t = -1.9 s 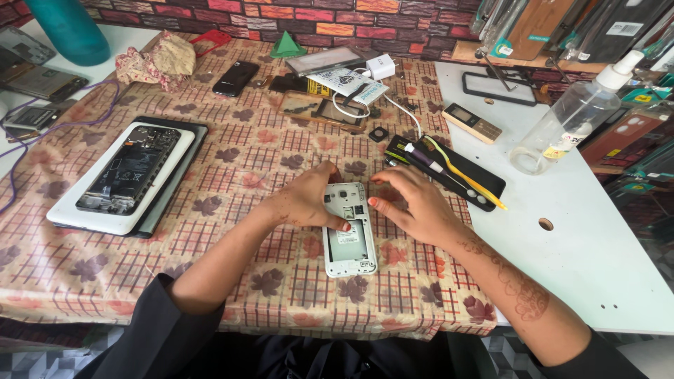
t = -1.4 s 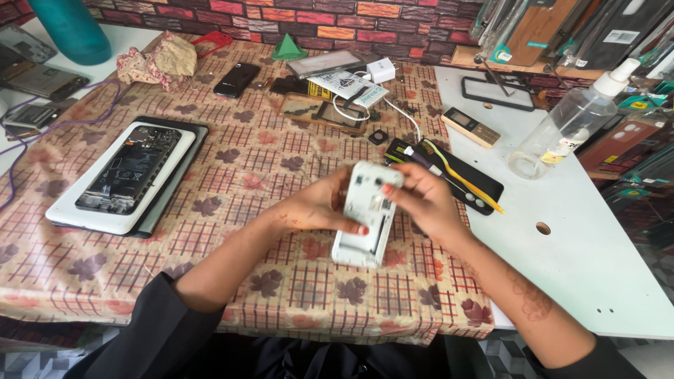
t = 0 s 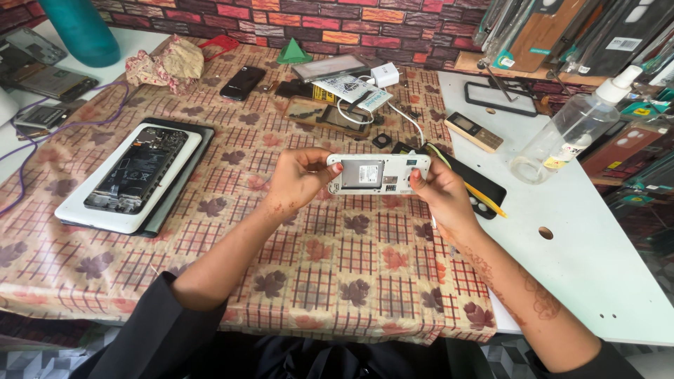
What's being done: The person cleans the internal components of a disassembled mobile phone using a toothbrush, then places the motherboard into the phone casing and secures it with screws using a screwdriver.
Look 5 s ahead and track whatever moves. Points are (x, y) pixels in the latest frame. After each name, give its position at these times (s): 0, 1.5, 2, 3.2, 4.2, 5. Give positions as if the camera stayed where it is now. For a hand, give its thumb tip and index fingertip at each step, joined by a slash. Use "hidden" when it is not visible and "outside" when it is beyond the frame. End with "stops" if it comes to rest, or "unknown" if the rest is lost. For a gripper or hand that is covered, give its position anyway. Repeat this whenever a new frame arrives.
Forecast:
white phone with open back: (378, 174) (388, 171) (387, 194) (355, 226) stops
silver precision screwdriver: hidden hidden hidden (433, 167) (413, 173) (368, 214)
left hand: (341, 166)/(340, 164) (354, 195)/(360, 180) (359, 198)/(368, 188) (278, 159)/(277, 154) (307, 186)/(304, 187) (310, 205)/(318, 196)
right hand: (414, 173)/(410, 169) (422, 172)/(414, 172) (414, 180)/(408, 173) (432, 168)/(427, 165) (415, 179)/(407, 170) (372, 226)/(357, 212)

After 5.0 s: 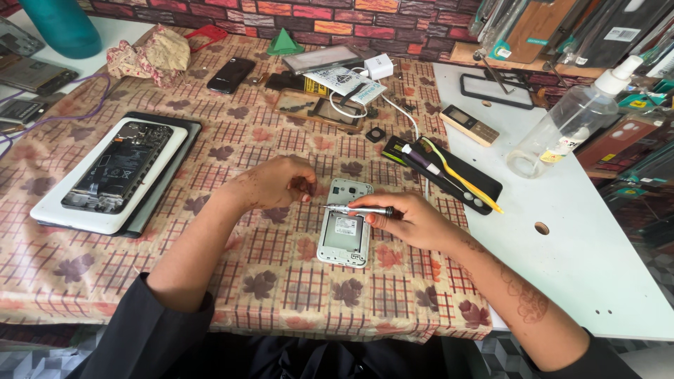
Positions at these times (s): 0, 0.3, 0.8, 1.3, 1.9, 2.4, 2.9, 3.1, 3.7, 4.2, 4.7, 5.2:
silver precision screwdriver: (360, 210) (360, 206) (404, 181) (398, 183) (388, 190) (386, 192) (388, 192) (388, 193) (405, 167) (392, 133) (363, 157) (361, 158)
left hand: (301, 200)/(309, 191) (301, 201)/(308, 191) (336, 215)/(348, 167) (338, 219)/(345, 184) (333, 217)/(336, 185) (332, 217)/(335, 186) (330, 219)/(336, 187) (331, 219)/(335, 192) (333, 220)/(336, 191) (336, 220)/(336, 201) (333, 221)/(333, 198) (332, 220)/(335, 192)
right hand: (364, 222)/(349, 208) (365, 219)/(349, 202) (407, 175)/(401, 173) (399, 178)/(394, 176) (388, 192)/(385, 185) (386, 194)/(381, 187) (387, 194)/(383, 188) (388, 195)/(384, 189) (412, 159)/(401, 163) (379, 141)/(414, 106) (353, 166)/(380, 121) (351, 167)/(378, 124)

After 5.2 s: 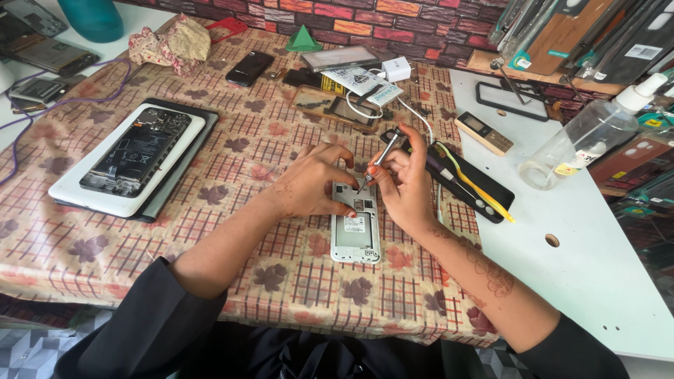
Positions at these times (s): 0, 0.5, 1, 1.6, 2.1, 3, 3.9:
left hand: (346, 219)/(351, 192) (346, 218)/(351, 197) (346, 216)/(349, 195) (347, 218)/(347, 195) (346, 218)/(342, 189) (344, 219)/(346, 182) (288, 166)/(295, 171)
right hand: (370, 168)/(400, 127) (380, 164)/(413, 124) (371, 170)/(401, 132) (369, 171)/(395, 133) (361, 183)/(384, 145) (368, 171)/(392, 128) (367, 174)/(393, 134)

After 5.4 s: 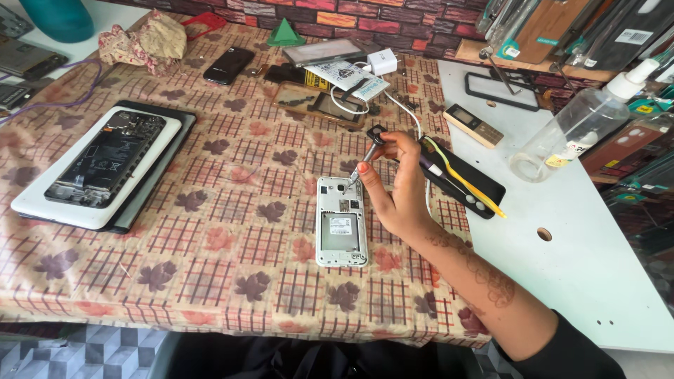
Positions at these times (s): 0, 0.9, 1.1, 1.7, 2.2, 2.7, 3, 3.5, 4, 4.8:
silver precision screwdriver: (363, 163) (367, 160) (352, 166) (358, 164) (357, 167) (357, 166) (333, 185) (333, 183) (357, 174) (357, 176)
left hand: (346, 272)/(369, 264) (362, 295)/(380, 288) (361, 285)/(379, 279) (327, 141)/(317, 138) (290, 202)/(298, 193) (288, 177)/(290, 166) (275, 185)/(274, 169) (275, 186)/(274, 170) (316, 170)/(284, 158) (321, 190)/(296, 171)
right hand: (360, 167)/(385, 136) (362, 170)/(382, 136) (347, 182)/(363, 141) (350, 174)/(371, 141) (345, 179)/(373, 137) (352, 172)/(354, 156) (335, 190)/(335, 182) (336, 187)/(337, 179) (363, 168)/(362, 165) (360, 171)/(360, 166)

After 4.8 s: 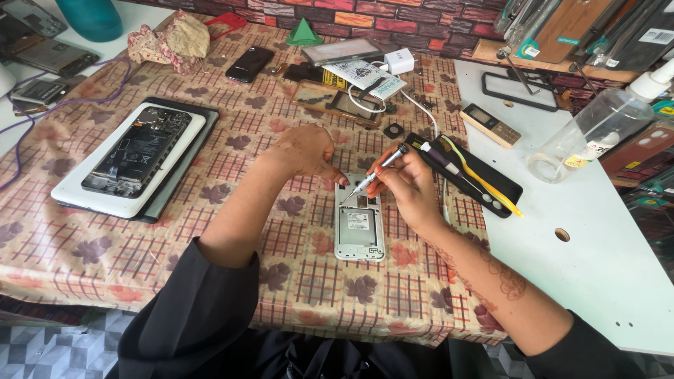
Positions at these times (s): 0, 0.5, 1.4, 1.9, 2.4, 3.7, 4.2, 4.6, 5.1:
silver precision screwdriver: (376, 174) (376, 174) (375, 174) (374, 175) (352, 179) (362, 170) (352, 175) (352, 162) (353, 161)
left hand: (340, 187)/(315, 168) (335, 209)/(317, 186) (337, 204)/(313, 183) (336, 202)/(311, 181) (329, 191)/(312, 169) (330, 192)/(313, 170) (332, 188)/(320, 165) (324, 168)/(326, 160) (308, 192)/(312, 180)
right hand: (380, 168)/(380, 163) (379, 169)/(380, 164) (378, 171)/(379, 167) (376, 173)/(376, 170) (351, 185)/(371, 146) (357, 178)/(383, 143) (351, 188)/(368, 156) (352, 173)/(366, 139) (350, 172)/(365, 136)

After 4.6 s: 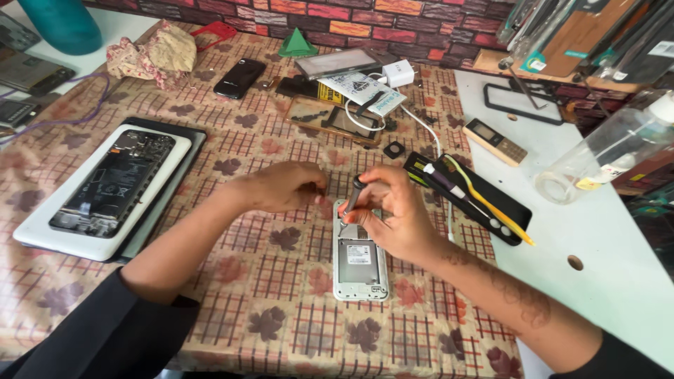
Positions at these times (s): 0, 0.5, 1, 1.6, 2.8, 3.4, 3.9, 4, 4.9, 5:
silver precision screwdriver: (351, 203) (352, 202) (351, 209) (354, 207) (350, 211) (343, 232) (341, 233) (341, 233) (339, 239) (337, 245)
left hand: (322, 204)/(323, 194) (305, 231)/(309, 217) (301, 231)/(307, 225) (317, 239)/(327, 225) (319, 234)/(331, 223) (330, 244)/(341, 204) (326, 243)/(341, 208) stops
right hand: (351, 213)/(365, 179) (349, 213)/(363, 175) (348, 218)/(364, 182) (347, 220)/(372, 178) (343, 225)/(368, 180) (343, 242)/(341, 187) (341, 245)/(340, 193) (340, 245)/(340, 193) (338, 254)/(338, 197) (335, 264)/(335, 217)

